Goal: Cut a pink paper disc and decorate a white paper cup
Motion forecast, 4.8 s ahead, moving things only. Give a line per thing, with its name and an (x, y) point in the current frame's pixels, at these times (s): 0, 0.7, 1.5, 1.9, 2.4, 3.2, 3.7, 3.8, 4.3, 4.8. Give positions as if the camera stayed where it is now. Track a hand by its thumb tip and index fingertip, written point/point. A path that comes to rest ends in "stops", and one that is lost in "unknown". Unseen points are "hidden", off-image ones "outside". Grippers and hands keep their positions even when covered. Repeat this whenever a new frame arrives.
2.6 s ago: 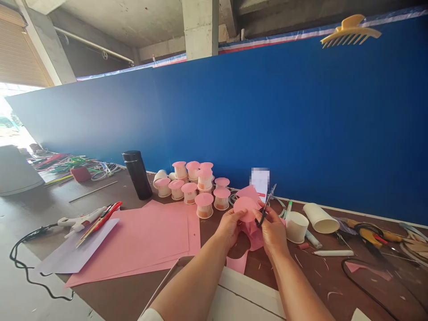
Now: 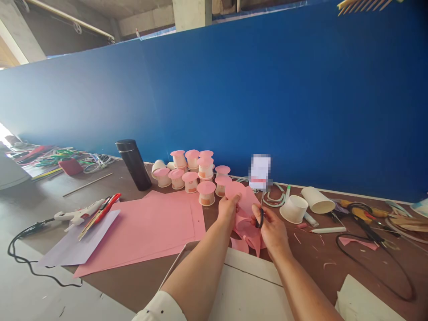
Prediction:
left hand: (241, 193)/(236, 198) (243, 195)/(238, 200) (239, 188)/(234, 193) (241, 189)/(236, 192) (243, 190)/(241, 190) stops

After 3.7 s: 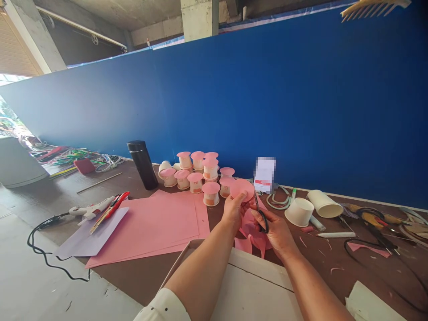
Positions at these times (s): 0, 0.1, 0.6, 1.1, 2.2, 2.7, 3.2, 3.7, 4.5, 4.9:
right hand: (253, 211)/(250, 206) (253, 211)/(250, 206) (253, 211)/(250, 206) (252, 210)/(250, 206) (255, 209)/(252, 206) (255, 210)/(251, 205) (253, 211)/(250, 207) (252, 212)/(248, 208) (254, 211)/(251, 217) (254, 212)/(252, 218)

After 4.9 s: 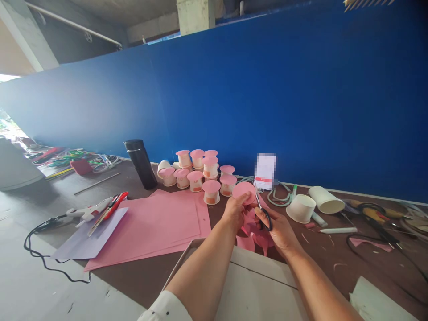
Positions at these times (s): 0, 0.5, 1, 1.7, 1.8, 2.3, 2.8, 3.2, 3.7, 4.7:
right hand: (256, 209)/(254, 216) (254, 210)/(251, 207) stops

